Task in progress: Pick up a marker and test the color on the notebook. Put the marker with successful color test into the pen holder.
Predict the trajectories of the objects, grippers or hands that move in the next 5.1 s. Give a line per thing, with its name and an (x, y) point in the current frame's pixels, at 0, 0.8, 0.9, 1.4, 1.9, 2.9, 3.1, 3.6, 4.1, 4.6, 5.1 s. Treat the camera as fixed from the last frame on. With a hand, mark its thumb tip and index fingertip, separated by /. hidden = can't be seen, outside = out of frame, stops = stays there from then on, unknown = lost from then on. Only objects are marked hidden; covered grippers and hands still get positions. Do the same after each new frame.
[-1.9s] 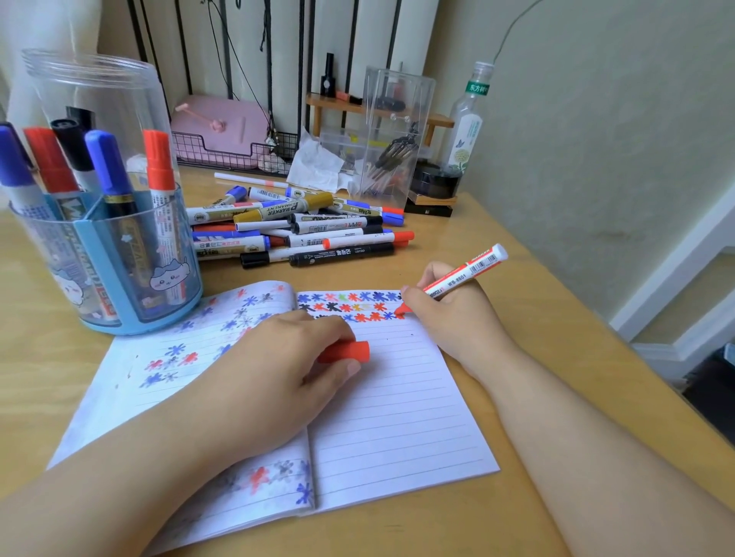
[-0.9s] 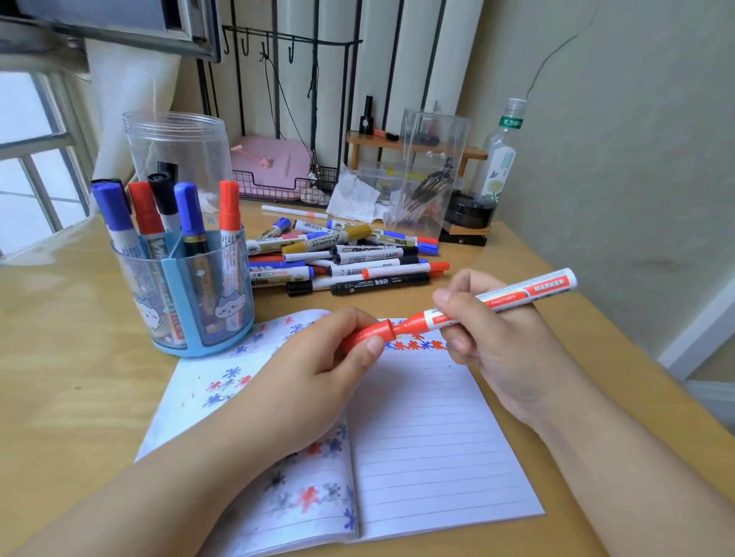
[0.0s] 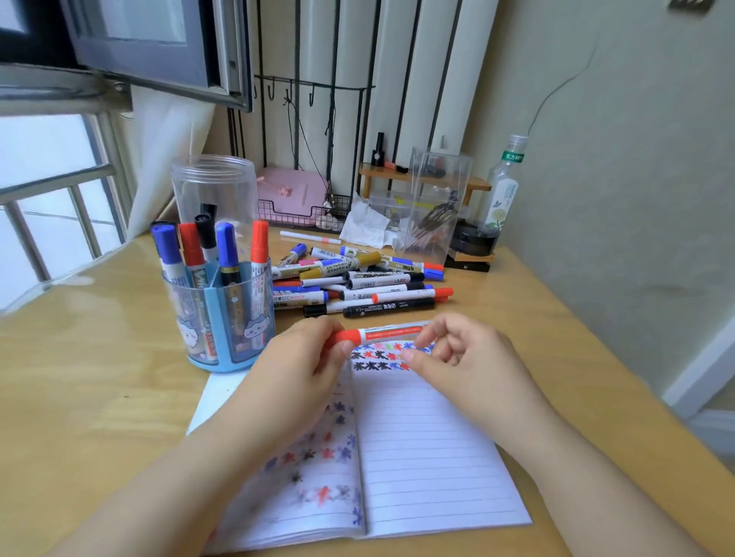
white marker with red label: (385, 333) (263, 224) (247, 231) (198, 291) stops
wide red marker cap: (343, 338) (293, 187) (269, 191) (189, 255) stops
slim white marker with red end: (410, 295) (410, 295) (410, 295) (410, 295) (402, 295) (436, 351) (434, 344) (400, 387) (412, 392) (415, 406) (443, 401)
slim red marker cap: (443, 293) (443, 293) (443, 293) (443, 293) (441, 291) (386, 364) (379, 356) (387, 382) (395, 384) (394, 402) (397, 405)
left hand: (351, 337)/(348, 343) (211, 332)/(210, 322) (207, 338)/(206, 327) (251, 342)/(252, 342) (351, 343)/(354, 325) (394, 368)/(382, 364) (383, 355)/(369, 362) (393, 382)/(371, 393) (395, 381)/(379, 396) (407, 404)/(389, 410) (396, 406)/(377, 422)
right hand: (403, 354)/(420, 352) (255, 220)/(261, 235) (239, 226)/(248, 244) (258, 288)/(254, 279) (426, 318)/(421, 295) (417, 349)/(410, 356) (424, 348)/(438, 382) (390, 381)/(384, 369) (387, 387)/(386, 382) (389, 398)/(381, 381) (387, 408)/(399, 417)

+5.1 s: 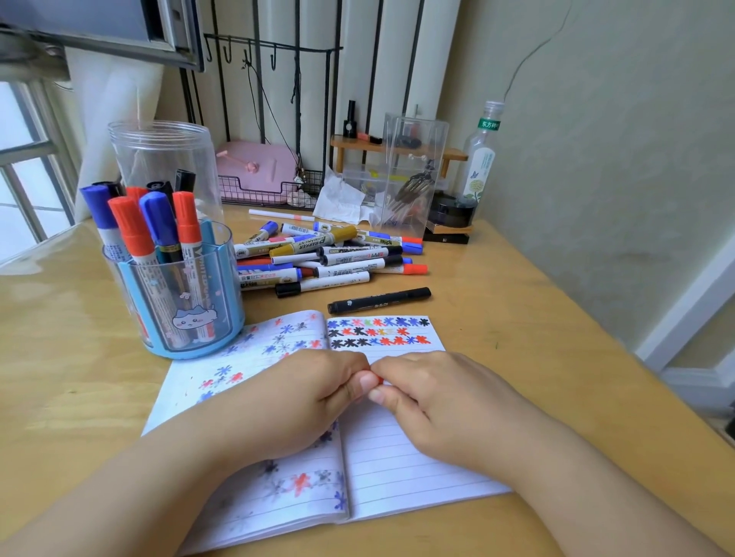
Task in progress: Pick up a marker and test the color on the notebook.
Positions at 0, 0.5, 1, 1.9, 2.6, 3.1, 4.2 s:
slim white marker with red end: (426, 372) (455, 365) (483, 358) (390, 375) (482, 313) stops
slim red marker cap: (378, 380) (379, 382) (375, 372) hidden (360, 363) (372, 378) (373, 381)
left hand: (376, 381)/(357, 399) (375, 377)/(355, 396) (379, 357)/(360, 393) (384, 368)/(367, 391) (381, 368)/(365, 365) (385, 385)/(383, 376) (387, 390)/(384, 377)
right hand: (367, 383)/(381, 392) (374, 390)/(378, 391) (403, 408)/(388, 390) (371, 379)/(357, 355) (457, 301)/(444, 281) (440, 312)/(454, 327) (440, 317)/(455, 334)

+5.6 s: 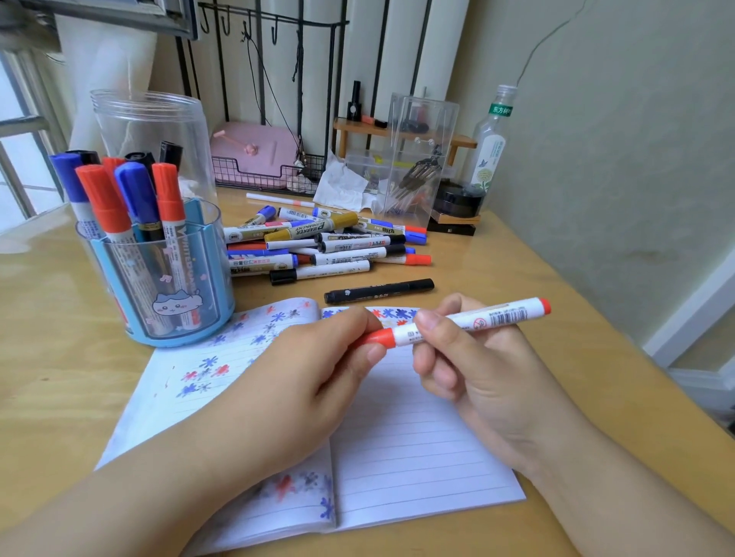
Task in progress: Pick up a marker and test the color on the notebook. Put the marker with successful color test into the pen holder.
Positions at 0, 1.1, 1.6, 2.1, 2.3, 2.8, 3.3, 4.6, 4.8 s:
slim white marker with red end: (471, 320) (377, 369) (377, 300) (227, 166) (208, 192) (191, 247) stops
slim red marker cap: (377, 340) (352, 374) (427, 285) (251, 100) (197, 143) (171, 193) stops
black marker: (379, 292) (379, 292) (379, 292) (379, 292) (379, 292) (379, 292) (388, 293) (422, 348) (377, 358)
black marker cap: (339, 297) (339, 297) (339, 297) (339, 297) (339, 297) (339, 297) (355, 296) (379, 352) (368, 359)
left hand: (395, 346)/(390, 354) (375, 386)/(355, 386) (251, 298)/(242, 298) (141, 319)/(134, 273) (144, 314)/(102, 248) (189, 314)/(187, 289) (332, 308)/(333, 291) (383, 362)/(369, 363) (382, 362)/(368, 359)
right hand: (417, 316)/(435, 333) (378, 375)/(370, 379) (382, 298)/(384, 301) (216, 111)/(229, 145) (179, 162)/(197, 199) (314, 248)/(314, 233) (422, 281)/(403, 264) (391, 367)/(387, 362) (384, 377)/(388, 381)

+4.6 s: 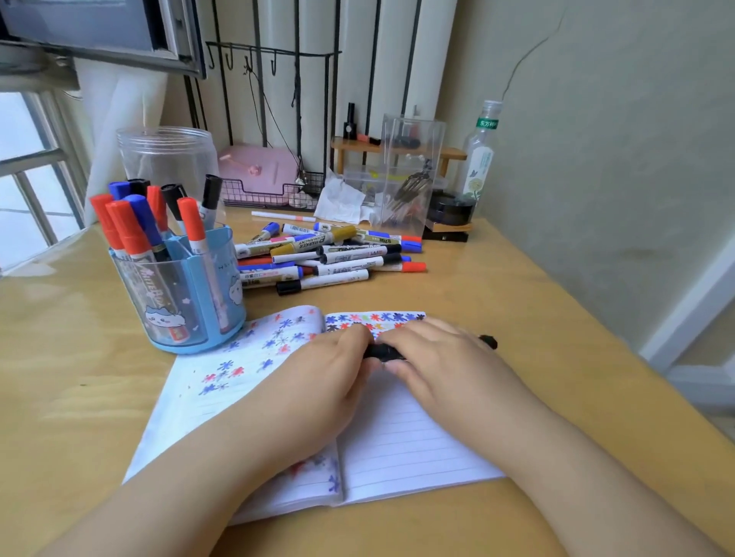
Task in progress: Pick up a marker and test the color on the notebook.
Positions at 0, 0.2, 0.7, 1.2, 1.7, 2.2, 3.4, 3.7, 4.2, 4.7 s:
black marker: (419, 348) (378, 359) (400, 378) (418, 336) (409, 288) (399, 305) (394, 303) (419, 295) (418, 287) (399, 294)
black marker cap: (378, 351) (368, 358) (369, 371) (316, 339) (305, 337) (307, 339) (305, 339) (307, 329) (322, 317) (326, 315)
left hand: (379, 357)/(368, 360) (379, 357)/(367, 357) (379, 372)/(371, 374) (327, 329)/(320, 336) (312, 328)/(308, 329) (316, 332)/(311, 327) (318, 335)/(312, 332) (321, 327)/(321, 325) (338, 320)/(341, 319) (340, 317)/(338, 322)
right hand: (388, 363)/(385, 360) (381, 371)/(386, 376) (376, 375)/(369, 377) (424, 343)/(414, 290) (346, 300)/(349, 301) (346, 317)/(358, 331) (347, 323)/(366, 335) (359, 297)/(368, 306) (368, 282)/(377, 297) (353, 284)/(375, 303)

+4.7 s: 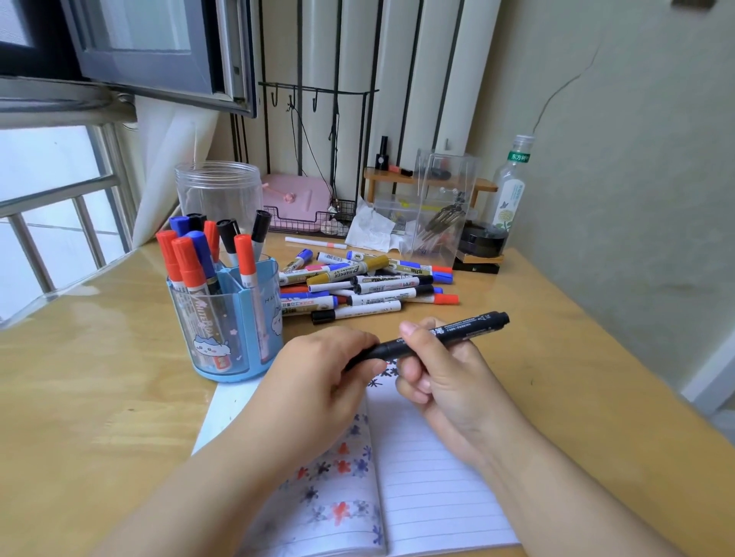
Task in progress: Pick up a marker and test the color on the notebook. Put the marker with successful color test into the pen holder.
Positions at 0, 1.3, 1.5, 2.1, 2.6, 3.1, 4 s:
black marker: (442, 335) (323, 217) (276, 230) (234, 274) stops
black marker cap: (370, 354) (356, 180) (289, 194) (229, 241) stops
white and gold marker with blue end: (309, 303) (309, 303) (309, 303) (309, 303) (309, 302) (363, 309) (430, 410)
blue marker cap: hidden hidden hidden hidden hidden (316, 302) (409, 400)
blue and clear pen holder: (227, 327) (230, 303) (237, 325) (230, 328) stops
left hand: (386, 359)/(381, 362) (271, 337)/(259, 323) (241, 380)/(238, 336) (323, 323)/(323, 304) (337, 349)/(342, 345) (345, 352)/(343, 343) (420, 403)/(396, 408)
right hand: (395, 323)/(419, 344) (319, 222)/(313, 230) (270, 233)/(275, 255) (377, 302)/(368, 293) (327, 303)/(319, 284) (391, 311)/(390, 305) (410, 412)/(416, 415)

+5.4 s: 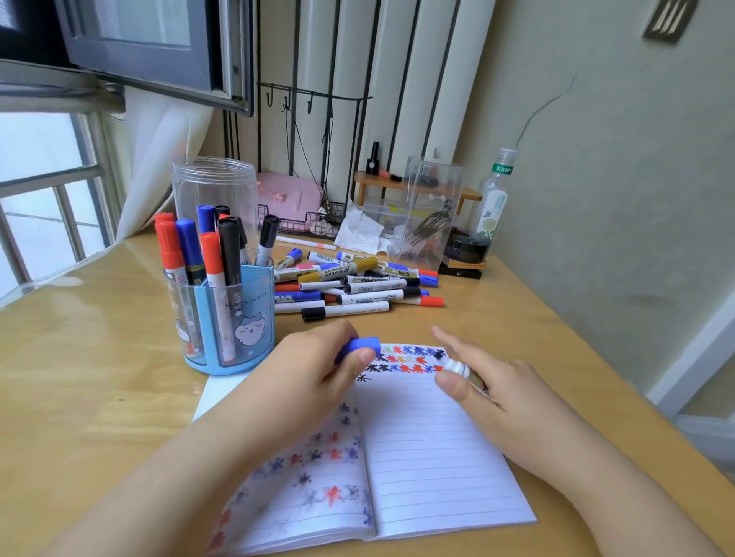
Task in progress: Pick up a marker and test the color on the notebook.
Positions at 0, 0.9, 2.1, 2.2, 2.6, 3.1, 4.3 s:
white and gold marker with blue end: (458, 369) (430, 334) (436, 339) (440, 335) (449, 330) (440, 328) hidden
blue marker cap: (361, 348) (342, 367) (344, 361) (347, 357) (353, 353) (368, 348) outside
left hand: (375, 343)/(357, 362) (347, 360)/(340, 356) (350, 353)/(349, 345) (354, 350)/(354, 338) (362, 353)/(366, 339) (378, 355)/(377, 354) outside
right hand: (443, 375)/(418, 326) (388, 342)/(395, 353) (391, 341)/(401, 351) (396, 334)/(402, 338) (419, 324)/(428, 332) (394, 320)/(420, 337) outside

